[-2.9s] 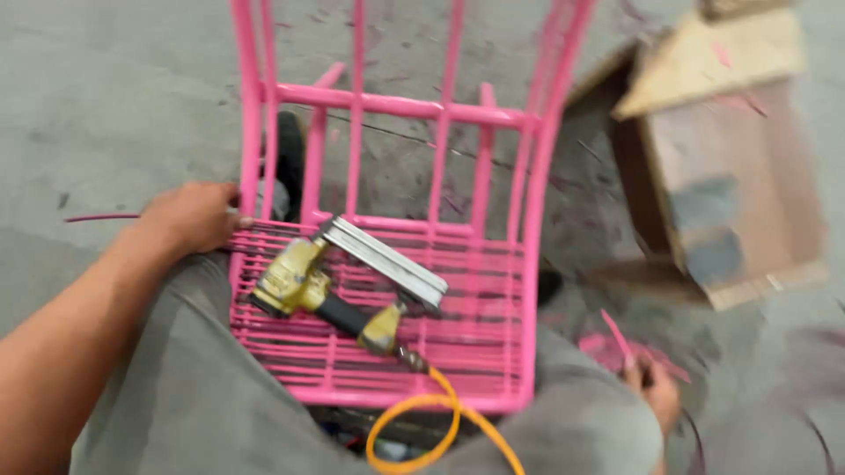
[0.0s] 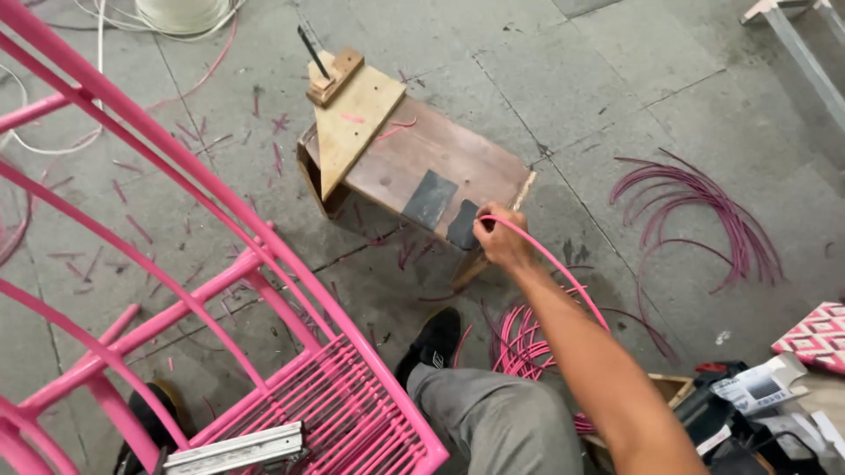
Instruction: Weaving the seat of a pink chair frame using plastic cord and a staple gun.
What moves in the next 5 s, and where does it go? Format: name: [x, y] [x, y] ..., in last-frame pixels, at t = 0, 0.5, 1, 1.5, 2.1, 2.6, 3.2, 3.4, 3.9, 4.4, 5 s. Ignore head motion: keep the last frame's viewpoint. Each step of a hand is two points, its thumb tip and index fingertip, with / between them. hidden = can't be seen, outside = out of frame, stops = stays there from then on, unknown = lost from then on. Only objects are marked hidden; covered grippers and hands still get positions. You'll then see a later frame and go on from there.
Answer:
pink plastic cord strand: [554, 261] [598, 246] [595, 201] [593, 257] [559, 268] [529, 289] [532, 289] [541, 304] [552, 222] [532, 236] [525, 289]
right hand: [471, 226]/[476, 220] [496, 222]/[501, 215] [493, 220]/[495, 216] [485, 237]/[491, 231] [452, 260]/[456, 257] [443, 265]/[447, 258] [441, 262]/[446, 256] [444, 269]/[448, 263] [486, 229]/[489, 223] [454, 253]/[455, 246] [431, 270]/[435, 264]

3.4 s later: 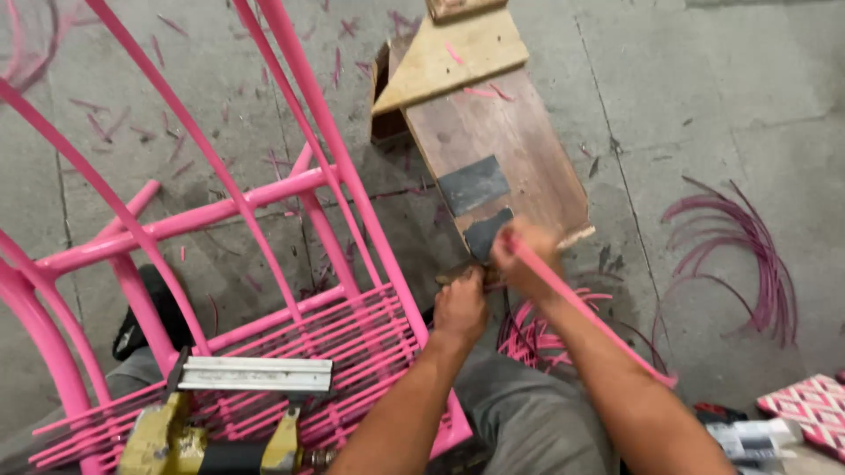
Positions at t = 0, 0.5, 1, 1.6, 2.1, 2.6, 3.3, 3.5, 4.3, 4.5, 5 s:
pink plastic cord strand: [590, 313] [654, 236] [630, 244] [585, 294] [592, 289] [615, 284] [626, 280] [694, 276] outside outside outside
left hand: [476, 292]/[480, 279] [475, 289]/[479, 278] [477, 288]/[475, 275] [474, 287]/[476, 275] [474, 286]/[478, 277] [476, 287]/[477, 276] [475, 287]/[475, 278] [480, 286]/[478, 275] outside outside outside
right hand: [497, 241]/[504, 237] [572, 217]/[578, 211] [531, 232]/[534, 224] [487, 239]/[492, 234] [491, 231]/[497, 228] [497, 230]/[505, 225] [529, 218]/[537, 214] [576, 219]/[575, 214] outside/[430, 454] outside outside

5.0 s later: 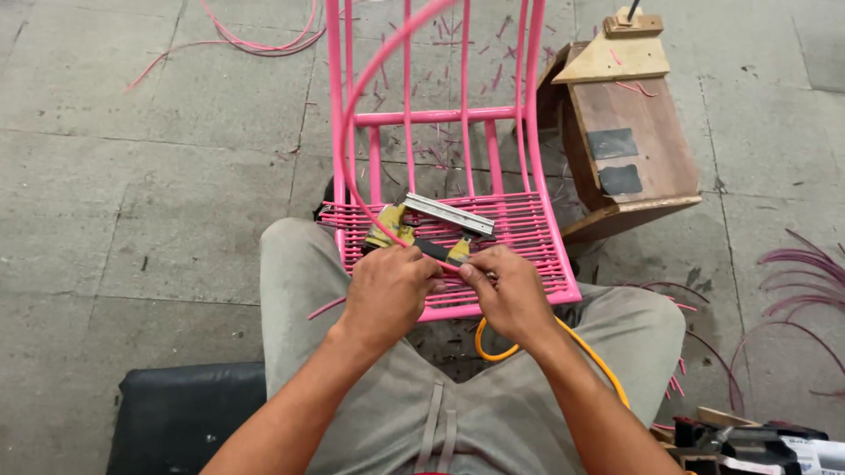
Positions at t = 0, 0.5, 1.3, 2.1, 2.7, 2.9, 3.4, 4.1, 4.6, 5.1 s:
yellow pneumatic staple gun: [425, 232] [425, 232] [425, 232] [409, 225] [494, 255] [492, 250] [487, 243] [481, 254] stops
pink plastic cord strand: [351, 112] [383, 117] [210, 295] [258, 173] [381, 186] [370, 177] [360, 166] [400, 180] [417, 139] [415, 147]
left hand: [441, 287]/[432, 276] [446, 281]/[449, 269] [424, 279]/[421, 286] [430, 165]/[426, 165] [497, 190]/[494, 188] [493, 196]/[489, 194] [494, 193]/[489, 195] [503, 189]/[497, 186] [492, 193]/[484, 190] [492, 198]/[482, 192]
right hand: [463, 268]/[467, 267] [459, 283]/[460, 287] [440, 270]/[436, 265] [401, 264]/[406, 200] [504, 279]/[468, 246] [497, 276]/[475, 240] [507, 245]/[500, 235] [523, 213]/[522, 210] [501, 230]/[499, 224] [502, 196]/[516, 195]

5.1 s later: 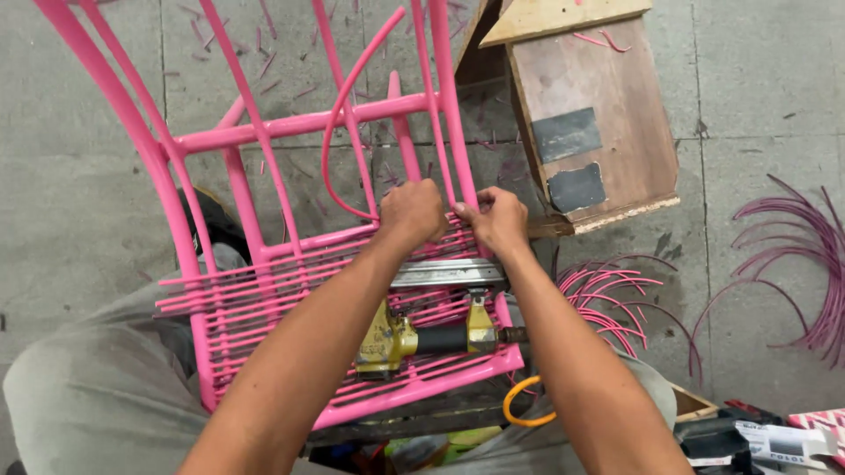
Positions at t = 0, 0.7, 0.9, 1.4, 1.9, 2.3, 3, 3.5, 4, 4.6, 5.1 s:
yellow pneumatic staple gun: [420, 319] [414, 317] [428, 323] [521, 233] [496, 226] [496, 226] [497, 225] [492, 231] [552, 260] [562, 282] [509, 342]
pink plastic cord strand: [326, 152] [325, 162] [327, 159] [331, 163] [334, 158] [332, 158] [335, 156] [335, 158] [342, 163] [267, 299] [260, 370]
left hand: [440, 222]/[428, 210] [431, 224]/[428, 208] [432, 225]/[427, 207] [432, 218]/[428, 199] [431, 217]/[428, 196] [430, 220]/[428, 199] [431, 218]/[429, 198] [433, 213]/[430, 197] [431, 223]/[429, 207] [470, 286]/[445, 244] [429, 423]/[395, 379]
right hand: [456, 208]/[476, 200] [416, 365]/[401, 293] [448, 363]/[418, 299] [530, 194]/[511, 252] [498, 179]/[483, 234] [495, 179]/[480, 228] [499, 179]/[486, 236] [494, 188]/[486, 245] [594, 224]/[540, 276] [667, 277]/[565, 298] [617, 374]/[516, 358]

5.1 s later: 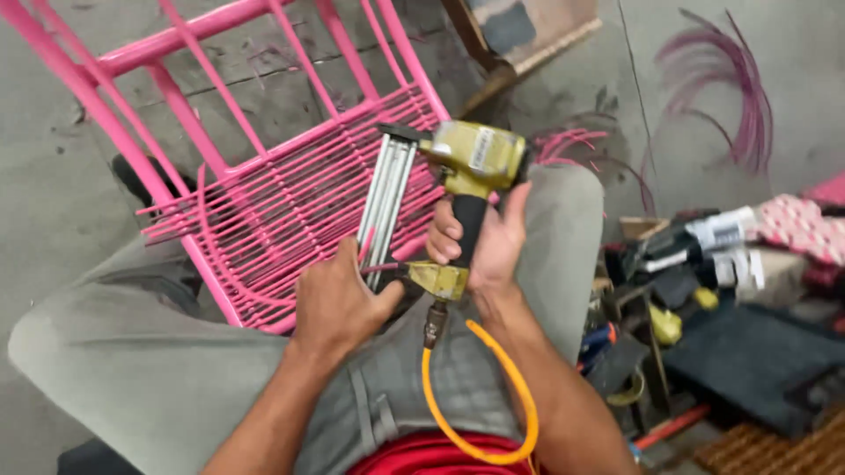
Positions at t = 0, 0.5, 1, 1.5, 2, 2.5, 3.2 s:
yellow pneumatic staple gun: [449, 205] [431, 212] [431, 211] [375, 217] [363, 193] [373, 175] [364, 201]
pink plastic cord strand: [224, 274] [266, 307] [274, 285] [275, 274] [255, 287] [193, 311] [239, 323]
left hand: [397, 287]/[357, 261] [386, 288]/[348, 270] [389, 295]/[355, 272] [368, 304]/[349, 289] [356, 279]/[335, 281] [364, 250]/[332, 246] [358, 283]/[313, 277]
right hand: [536, 189]/[452, 201] [525, 201]/[443, 241] [516, 206]/[435, 225] [660, 289]/[633, 289] [655, 323]/[649, 319] [647, 349]/[637, 331] [606, 284]/[583, 266]

